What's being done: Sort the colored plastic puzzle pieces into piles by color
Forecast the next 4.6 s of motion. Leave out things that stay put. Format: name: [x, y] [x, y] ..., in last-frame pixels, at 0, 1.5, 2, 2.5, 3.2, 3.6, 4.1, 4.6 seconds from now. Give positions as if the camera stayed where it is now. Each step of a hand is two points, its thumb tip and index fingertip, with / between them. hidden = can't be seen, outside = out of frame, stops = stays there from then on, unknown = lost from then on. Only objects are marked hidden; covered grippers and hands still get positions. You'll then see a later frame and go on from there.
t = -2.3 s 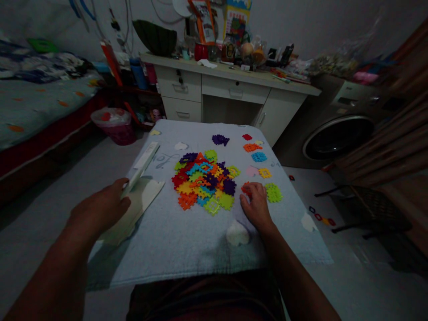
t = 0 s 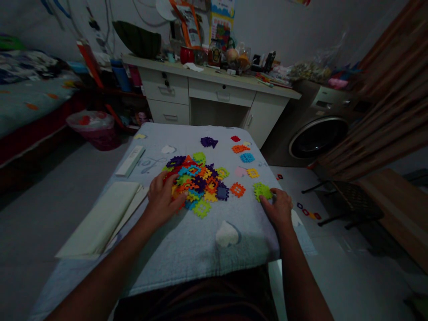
orange puzzle piece: [237, 190] [240, 160] [243, 153] [245, 147] stops
solid purple puzzle piece: [223, 193] [223, 193] [223, 193] [223, 193] [223, 190] [230, 180] [214, 149] [210, 144]
left hand: [185, 192]/[179, 176] [179, 177]/[176, 169] [180, 177]/[177, 169] [175, 175]/[174, 168] [176, 177]/[176, 170] stops
right hand: [262, 196]/[270, 191] [245, 160]/[242, 160] unknown

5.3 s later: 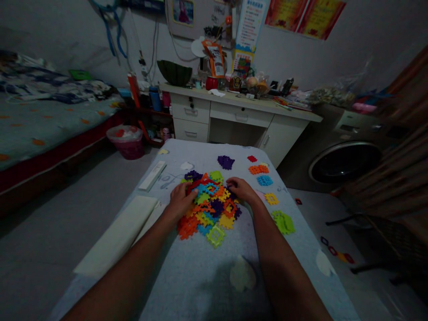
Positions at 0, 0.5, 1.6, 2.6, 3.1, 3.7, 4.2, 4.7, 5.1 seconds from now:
purple puzzle piece: [231, 189] [234, 185] [219, 161] [221, 163] [221, 163] hidden hidden hidden hidden
green puzzle piece: hidden hidden [218, 178] [219, 178] [227, 171] [277, 207] [282, 222] hidden hidden
left hand: [195, 191]/[192, 186] [195, 181]/[194, 177] stops
right hand: [232, 190]/[226, 184] [235, 182]/[236, 180] [224, 162]/[222, 164] [220, 184]/[218, 178] [233, 172]/[228, 172] [282, 201]/[280, 203] [279, 213]/[279, 211] [251, 205]/[249, 196] [248, 204]/[245, 194]

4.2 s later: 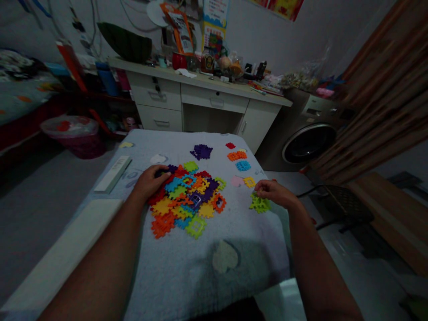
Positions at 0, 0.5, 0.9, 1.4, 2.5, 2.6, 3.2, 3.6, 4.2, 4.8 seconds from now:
green puzzle frame: [220, 185] [220, 185] [222, 184] [251, 195] [260, 200] [260, 200] hidden hidden hidden hidden
yellow puzzle frame: hidden hidden hidden hidden [218, 185] [218, 185] [230, 180] [254, 180] stops
right hand: [256, 194]/[256, 193] [230, 191]/[228, 182] [228, 190]/[224, 181] [257, 200]/[251, 190] [220, 192]/[213, 180] [219, 190]/[214, 179] [236, 183]/[231, 175] [260, 184]/[257, 178] [217, 174]/[215, 169] [196, 172]/[189, 166]

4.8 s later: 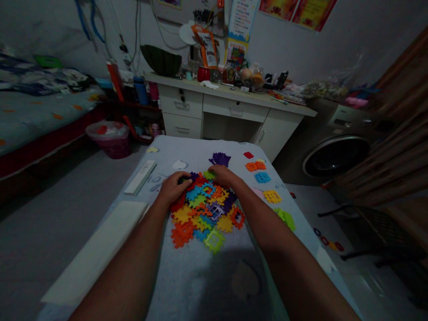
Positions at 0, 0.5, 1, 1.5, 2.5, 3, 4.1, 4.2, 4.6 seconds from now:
solid green puzzle piece: [209, 175] [242, 173] [279, 208] [277, 224] [281, 221] stops
yellow puzzle frame: hidden hidden hidden [222, 193] [222, 193] [222, 193] [233, 196] [238, 195] [276, 193]
right hand: [215, 181]/[208, 174] [246, 172]/[245, 176] [280, 205]/[276, 201] [278, 215]/[273, 214] [227, 197]/[224, 194] [242, 181]/[242, 184] [233, 204]/[232, 193] [241, 201]/[240, 191] [280, 192]/[283, 190]

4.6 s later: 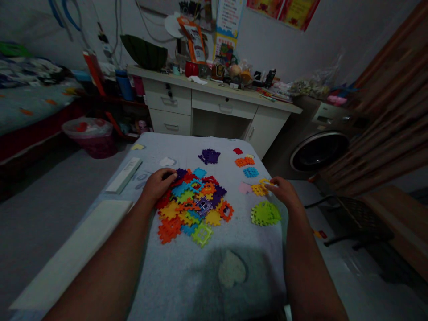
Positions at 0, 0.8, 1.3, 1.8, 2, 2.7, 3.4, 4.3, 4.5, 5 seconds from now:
orange puzzle piece: [208, 189] [208, 189] [208, 188] [241, 160] [250, 159] stops
red puzzle piece: [211, 181] [211, 181] [211, 181] [211, 181] [211, 181] [211, 181] [209, 180] [232, 151] stops
right hand: [266, 185]/[270, 184] [222, 179]/[224, 181] [211, 196]/[206, 188] [243, 161]/[243, 155] [254, 162]/[253, 156] [254, 158]/[252, 159] [215, 183]/[212, 178] [235, 154]/[233, 149] [240, 152]/[239, 149] [233, 152]/[235, 147]

